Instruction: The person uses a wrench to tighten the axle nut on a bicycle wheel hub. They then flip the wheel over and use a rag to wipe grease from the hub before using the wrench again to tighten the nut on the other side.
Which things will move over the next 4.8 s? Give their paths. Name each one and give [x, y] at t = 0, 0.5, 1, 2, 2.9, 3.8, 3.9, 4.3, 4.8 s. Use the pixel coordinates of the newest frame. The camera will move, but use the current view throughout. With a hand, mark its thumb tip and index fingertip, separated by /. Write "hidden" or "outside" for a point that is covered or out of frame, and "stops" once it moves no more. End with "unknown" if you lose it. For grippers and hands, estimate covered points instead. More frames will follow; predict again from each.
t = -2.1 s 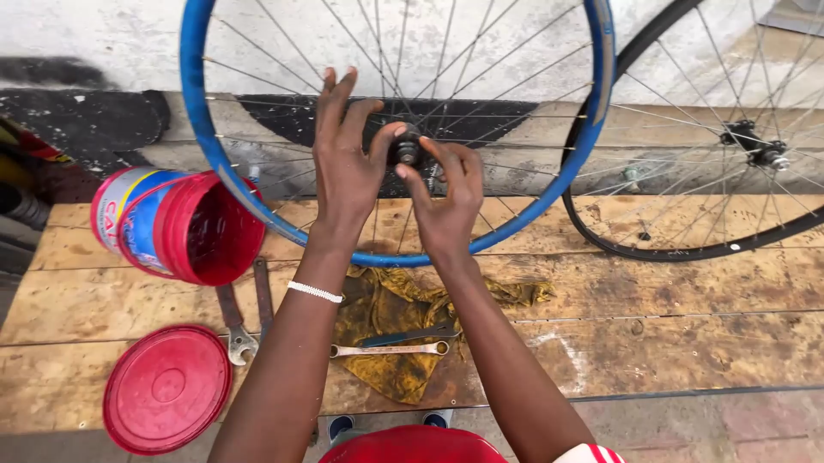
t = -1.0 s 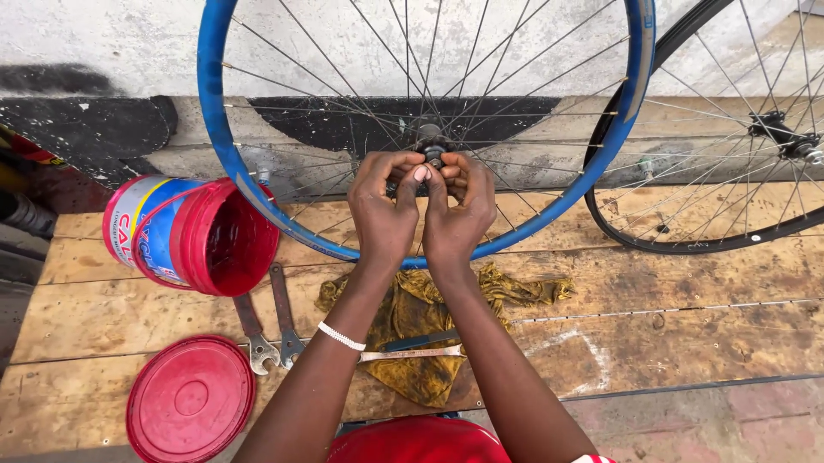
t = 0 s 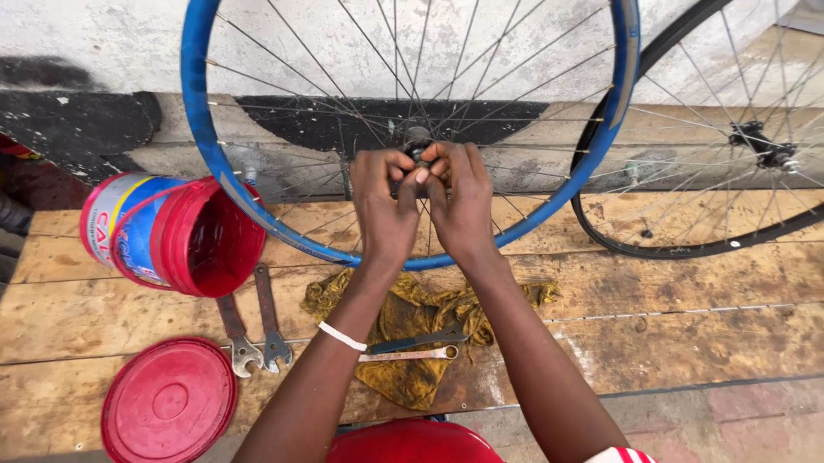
left hand: [422, 170]/[411, 169] [410, 164]/[411, 171] [418, 162]/[415, 154] [402, 163]/[404, 157] [404, 171]/[404, 158] [408, 182]/[436, 156] [407, 184]/[434, 155] [401, 179]/[427, 156] [399, 180]/[423, 158]
right hand: [428, 172]/[429, 154] [433, 173]/[442, 160] [430, 170]/[437, 161] [433, 166]/[439, 157] [429, 171]/[440, 168] stops

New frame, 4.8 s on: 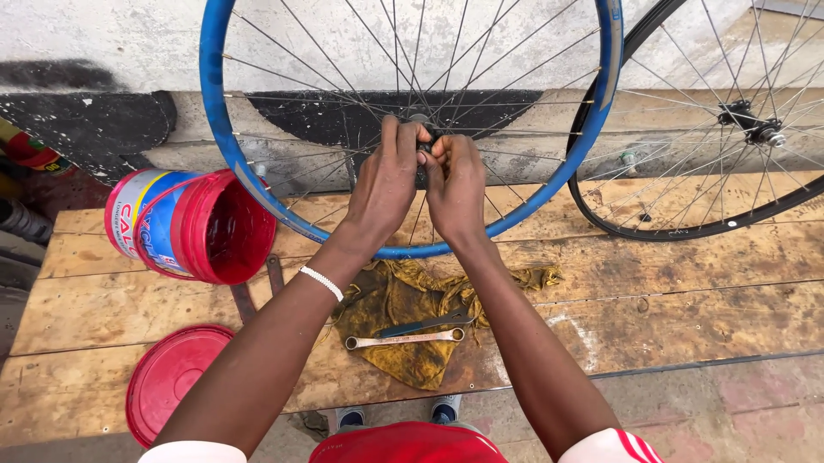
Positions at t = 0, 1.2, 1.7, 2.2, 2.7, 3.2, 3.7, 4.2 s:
small dark axle nut: [425, 149] hidden [507, 260] stops
flat cone wrench with blue handle: [425, 324] [425, 324] [437, 320] [426, 326] [407, 266] [404, 206] [370, 174] [390, 184]
silver double-ended ring wrench: [404, 338] [404, 338] [424, 337] [414, 333] [407, 282] [429, 238] [457, 181] [443, 176]
left hand: [402, 163]/[424, 139] [425, 203]/[432, 218] [442, 337]/[437, 317] [427, 340]/[426, 323] [415, 282]/[412, 273] [406, 213]/[412, 211] [378, 174]/[373, 173] [390, 197]/[388, 196]
right hand: [427, 152]/[435, 154] [438, 208]/[444, 194] [505, 259]/[499, 252] [461, 299]/[455, 311] [455, 275]/[442, 277] [451, 208]/[436, 210] [421, 153]/[433, 152] [429, 156]/[433, 150]

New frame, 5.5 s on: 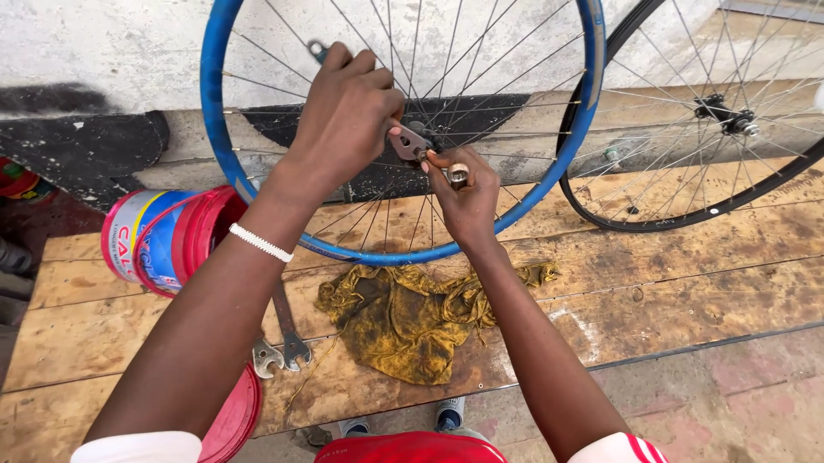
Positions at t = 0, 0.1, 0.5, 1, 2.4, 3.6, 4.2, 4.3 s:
flat cone wrench with blue handle: [367, 103] [360, 113] [349, 156] [366, 188] [373, 174] [371, 176] [360, 183] [362, 185]
silver double-ended ring wrench: [457, 180] [455, 178] [439, 179] [439, 176] [430, 224] [379, 215] [370, 200] [371, 203]
left hand: [401, 121]/[389, 120] [395, 128]/[385, 124] [381, 155]/[374, 155] [378, 185]/[378, 177] [379, 180]/[358, 171] [375, 173]/[368, 193] [370, 172]/[363, 202] [368, 184]/[362, 204]
right hand: [425, 163]/[430, 165] [418, 165]/[427, 163] [417, 159]/[425, 158] [417, 159]/[431, 161] [447, 184]/[425, 190] [416, 183]/[388, 189] [411, 168]/[382, 183] [409, 170]/[383, 188]

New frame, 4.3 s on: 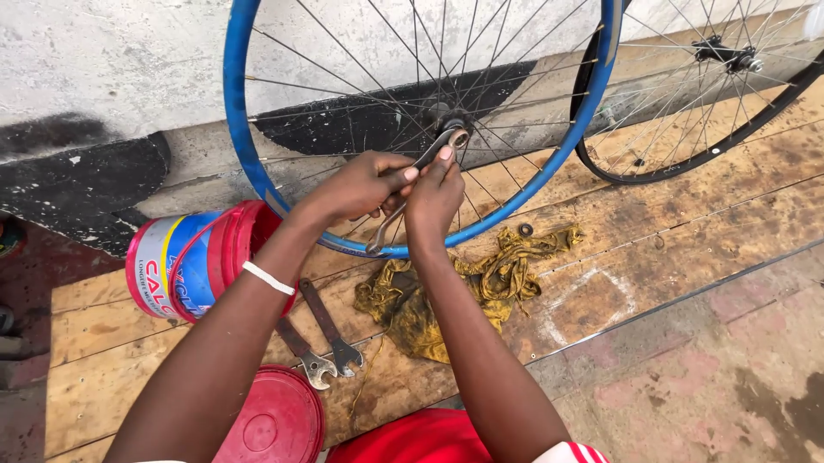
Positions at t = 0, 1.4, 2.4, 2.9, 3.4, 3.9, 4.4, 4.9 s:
flat cone wrench with blue handle: [407, 175] [415, 169] [416, 174] [398, 183] [399, 183] [410, 176] [408, 159] [393, 143]
silver double-ended ring wrench: [415, 193] [437, 181] [428, 212] [418, 184] [431, 188] [437, 193] [405, 189] [391, 163]
left hand: [413, 173]/[410, 195] [433, 206]/[408, 198] [413, 165]/[414, 197] [399, 152]/[408, 181] [409, 165]/[416, 175] [412, 165]/[420, 176] [407, 154]/[408, 166] [404, 122]/[400, 165]
right hand: [451, 153]/[423, 175] [447, 151]/[440, 168] [470, 176]/[437, 177] [449, 151]/[432, 135] [453, 150]/[434, 136] [455, 158]/[440, 143] [461, 162]/[434, 159] [455, 154]/[428, 142]

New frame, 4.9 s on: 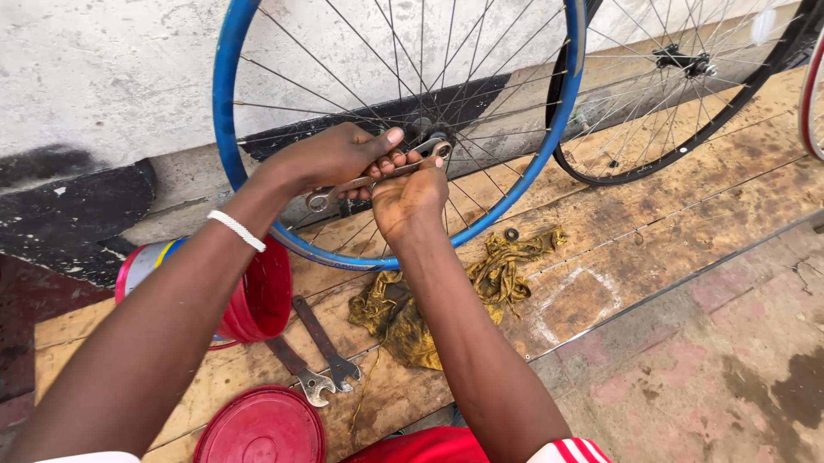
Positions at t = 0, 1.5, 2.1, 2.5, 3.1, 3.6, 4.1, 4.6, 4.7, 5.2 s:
flat cone wrench with blue handle: [380, 157] [401, 162] [390, 156] [409, 185] [421, 195] [415, 201] [406, 208] [409, 208] [410, 208] [412, 194]
silver double-ended ring wrench: [379, 176] [390, 196] [408, 197] [424, 202] [420, 212] [404, 204] [409, 204] [414, 208] [417, 210] [431, 201]
left hand: [390, 137]/[388, 178] [380, 212]/[368, 202] [383, 154]/[374, 178] [406, 199]/[414, 221] [408, 200]/[434, 201] [385, 218]/[398, 218] [403, 223]/[416, 200] [415, 210]/[431, 215] [408, 210]/[426, 212] [437, 213]/[422, 222]
right hand: [439, 164]/[413, 155] [436, 149]/[411, 166] [444, 157]/[420, 176] [446, 159]/[420, 184] [452, 164]/[424, 186] [442, 153]/[415, 175] [437, 145]/[416, 187] [436, 146]/[424, 188] [437, 148]/[424, 189] [438, 153]/[426, 190]

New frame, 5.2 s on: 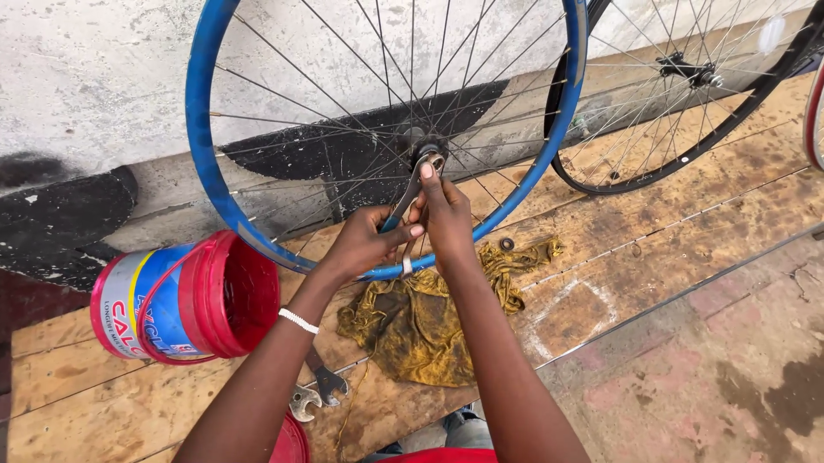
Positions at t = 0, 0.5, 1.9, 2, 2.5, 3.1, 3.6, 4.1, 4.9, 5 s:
flat cone wrench with blue handle: [400, 208] [408, 203] [400, 198] [402, 199] [406, 193] [400, 189] [409, 189] stops
silver double-ended ring wrench: [420, 216] [437, 226] [407, 219] [408, 220] [411, 215] [409, 215] [412, 215] [413, 209] [409, 214] [408, 214]
left hand: [426, 229]/[411, 238] [403, 208]/[412, 227] [406, 205]/[402, 215] [416, 206]/[400, 217] [401, 211]/[393, 221] [415, 199]/[404, 214] [416, 194]/[398, 228] [406, 198]/[400, 231] [403, 194]/[396, 246] [404, 195]/[392, 245]
right hand: [428, 167]/[415, 204] [455, 195]/[433, 202] [430, 182]/[401, 210] [433, 182]/[406, 211] [433, 178]/[403, 216] [431, 195]/[397, 215] [432, 197]/[401, 235] stops

